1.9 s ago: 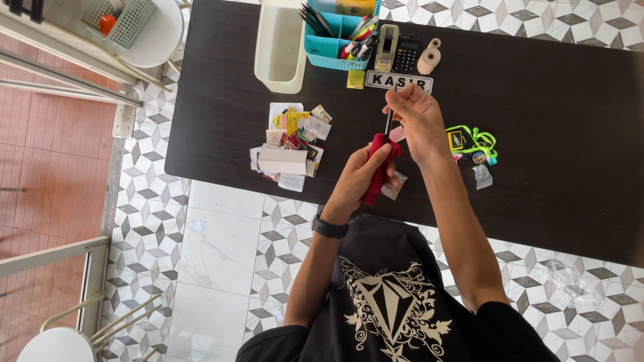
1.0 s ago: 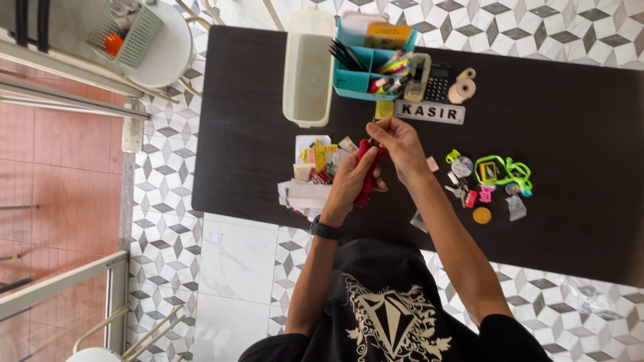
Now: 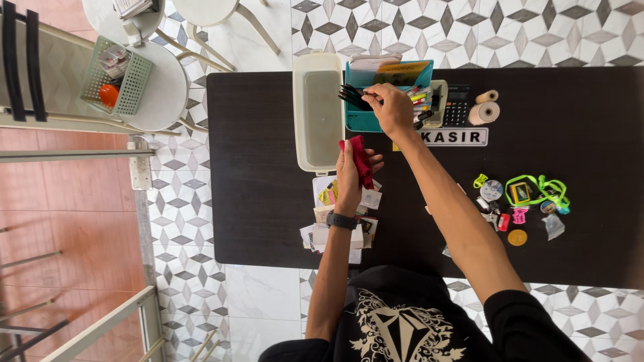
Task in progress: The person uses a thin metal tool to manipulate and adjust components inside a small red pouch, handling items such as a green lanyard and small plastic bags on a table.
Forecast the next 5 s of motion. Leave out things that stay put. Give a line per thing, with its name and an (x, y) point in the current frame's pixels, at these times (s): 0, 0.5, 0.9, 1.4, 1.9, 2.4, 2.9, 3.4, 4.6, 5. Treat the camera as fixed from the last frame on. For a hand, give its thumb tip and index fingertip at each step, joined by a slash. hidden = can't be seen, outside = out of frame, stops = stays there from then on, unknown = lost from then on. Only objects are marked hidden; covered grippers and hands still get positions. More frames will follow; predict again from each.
red cloth: (360, 161) (389, 158) (485, 201) (542, 216) (552, 197) (513, 200) (520, 206) (551, 258) (467, 292) (463, 278)
yellow-green matchbox: (520, 191) (520, 191) (520, 191) (520, 191) (520, 191) (497, 196) (496, 203) (537, 254) (469, 284) (460, 275)
neon green lanyard: (543, 190) (543, 190) (543, 190) (543, 190) (543, 190) (514, 190) (514, 199) stops
small clear plastic bag: (553, 226) (553, 226) (553, 226) (551, 226) (549, 225) hidden hidden hidden (580, 301) (580, 301)
pink binder clip: (519, 214) (519, 214) (519, 214) (519, 214) (519, 214) (514, 226) (518, 238) stops
small red key tag: (503, 222) (503, 222) (503, 222) (503, 222) (503, 222) (503, 227) (508, 239) stops
left hand: (345, 143)/(360, 144) (377, 153)/(383, 148) (477, 196)/(479, 195) (492, 199)/(485, 195) (478, 199)/(478, 189) (479, 198)/(462, 195) (484, 201)/(465, 202) (515, 237)/(509, 219) (431, 248)/(454, 239) (433, 247)/(446, 228)
right hand: (362, 96)/(366, 89) (400, 141)/(397, 144) (497, 201)/(484, 191) (542, 215)/(539, 209) (538, 196)/(544, 191) (502, 205)/(505, 197) (512, 206)/(520, 197) (552, 260)/(557, 242) (458, 292)/(467, 276) (455, 280)/(463, 263)

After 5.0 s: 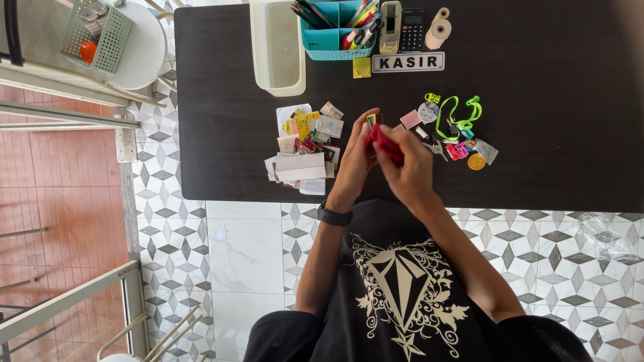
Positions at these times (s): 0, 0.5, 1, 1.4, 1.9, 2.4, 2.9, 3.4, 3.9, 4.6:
red cloth: (384, 144) (381, 142) (376, 141) (381, 132) (382, 136) (385, 135) (376, 144) (373, 149) (386, 141) (386, 125)
yellow-green matchbox: (371, 124) (367, 138) (366, 128) (367, 130) (372, 123) (365, 130) (361, 126) (360, 129) (367, 124) (367, 114)
left hand: (362, 124)/(376, 111) (359, 124)/(381, 126) (349, 120)/(383, 115) (349, 117)/(381, 107) (359, 116)/(381, 104) (352, 116)/(373, 112) (344, 114)/(379, 103) (336, 114)/(377, 99) (353, 113)/(370, 113) (353, 114)/(372, 98)
right hand: (377, 145)/(384, 128) (373, 143)/(381, 126) (365, 142)/(372, 125) (374, 135)/(381, 113) (374, 138)/(382, 118) (376, 137)/(386, 125) (367, 143)/(375, 128) (367, 152)/(374, 131) (378, 142)/(385, 132) (378, 127)/(383, 117)

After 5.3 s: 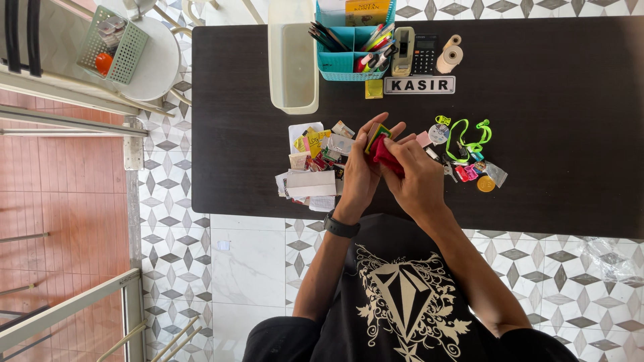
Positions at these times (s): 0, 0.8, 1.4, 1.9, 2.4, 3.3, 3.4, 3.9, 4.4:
red cloth: (384, 155) (404, 144) (391, 159) (397, 151) (396, 142) (390, 149) (389, 147) (383, 156) (384, 153)
yellow-green matchbox: (377, 138) (382, 141) (380, 138) (375, 150) (381, 161) (373, 153) (371, 157) (359, 148) (365, 129)
left hand: (361, 134)/(386, 116) (368, 136)/(386, 126) (362, 133)/(391, 130) (362, 131)/(381, 127) (366, 132)/(389, 135) (358, 130)/(385, 129) (366, 130)/(389, 125) (355, 134)/(370, 119) (356, 127)/(367, 122)
right hand: (380, 160)/(387, 138) (395, 145)/(405, 133) (383, 160)/(392, 142) (388, 152)/(396, 140) (386, 144)/(396, 131) (381, 149)/(389, 142) (380, 146)/(386, 139) (374, 156)/(381, 144) (375, 151)/(380, 143)

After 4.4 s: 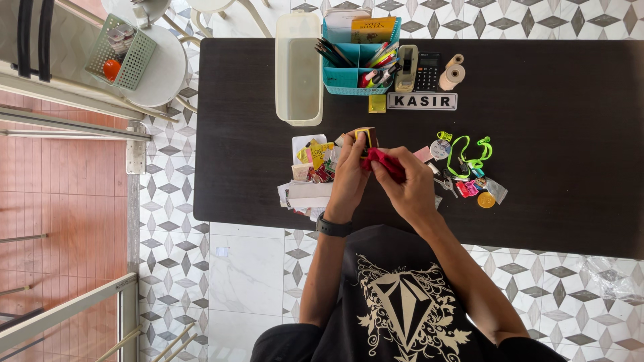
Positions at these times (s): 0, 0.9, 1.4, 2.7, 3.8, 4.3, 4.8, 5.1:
red cloth: (383, 163) (386, 162) (386, 162) (401, 102) (407, 134) (437, 184) (479, 205) (485, 202)
yellow-green matchbox: (365, 139) (378, 143) (379, 145) (363, 115) (343, 88) stops
small round white container: (440, 149) (440, 149) (440, 149) (440, 149) (440, 149) (440, 149) (427, 156) (425, 158)
left hand: (356, 136)/(367, 132) (363, 131)/(395, 127) (362, 136)/(387, 132) (352, 107)/(355, 103) (346, 88)/(347, 75) (409, 153)/(411, 149) (426, 163)/(415, 149) (420, 160)/(413, 154)
right hand: (375, 161)/(380, 153) (377, 159)/(386, 144) (377, 163)/(387, 146) (392, 101)/(400, 105) (401, 133)/(407, 139) (433, 186)/(440, 183) (477, 205)/(482, 206) (479, 202)/(485, 204)

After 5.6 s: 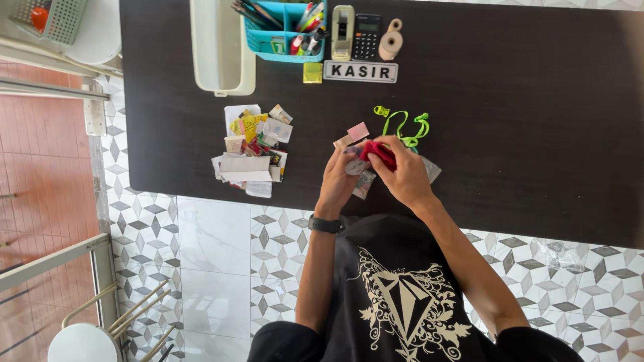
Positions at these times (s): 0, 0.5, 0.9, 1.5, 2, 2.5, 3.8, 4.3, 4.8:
red cloth: (378, 154) (325, 161) (309, 156) (293, 155) (286, 146) (294, 139) (275, 157) (281, 143) (290, 143)
small round white container: (355, 163) (318, 141) (306, 143) (288, 146) (285, 146) (282, 145) (276, 134) (280, 143) (285, 153)
left hand: (349, 154)/(358, 146) (302, 126)/(332, 118) (296, 131)/(323, 118) (279, 123)/(311, 112) (276, 118)/(304, 104) (270, 119)/(298, 100) (262, 120)/(291, 103) (268, 122)/(303, 109) (276, 125)/(303, 113)
right hand: (371, 155)/(378, 141) (316, 160)/(323, 148) (297, 152)/(306, 143) (285, 152)/(292, 140) (277, 144)/(282, 129) (284, 136)/(292, 124) (267, 155)/(272, 141) (268, 139)/(275, 128) (277, 139)/(287, 128)

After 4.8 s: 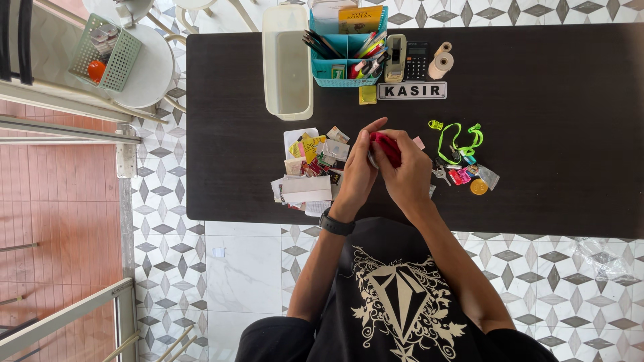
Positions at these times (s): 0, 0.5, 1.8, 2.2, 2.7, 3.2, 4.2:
red cloth: (386, 147) (403, 155) (434, 161) (439, 157) (445, 148) (448, 153) (441, 165)
small round white container: (372, 159) (375, 149) (409, 165) (414, 164) (414, 147) stops
left hand: (362, 133)/(385, 122) (358, 137)/(370, 142) (395, 146)/(411, 120) (405, 142)/(414, 116) (392, 140)/(407, 114) stops
right hand: (374, 144)/(382, 133) (391, 153)/(400, 143) (419, 159)/(426, 146) (425, 155)/(436, 141) (431, 143)/(441, 132) (432, 148)/(441, 137) (425, 164)/(435, 150)

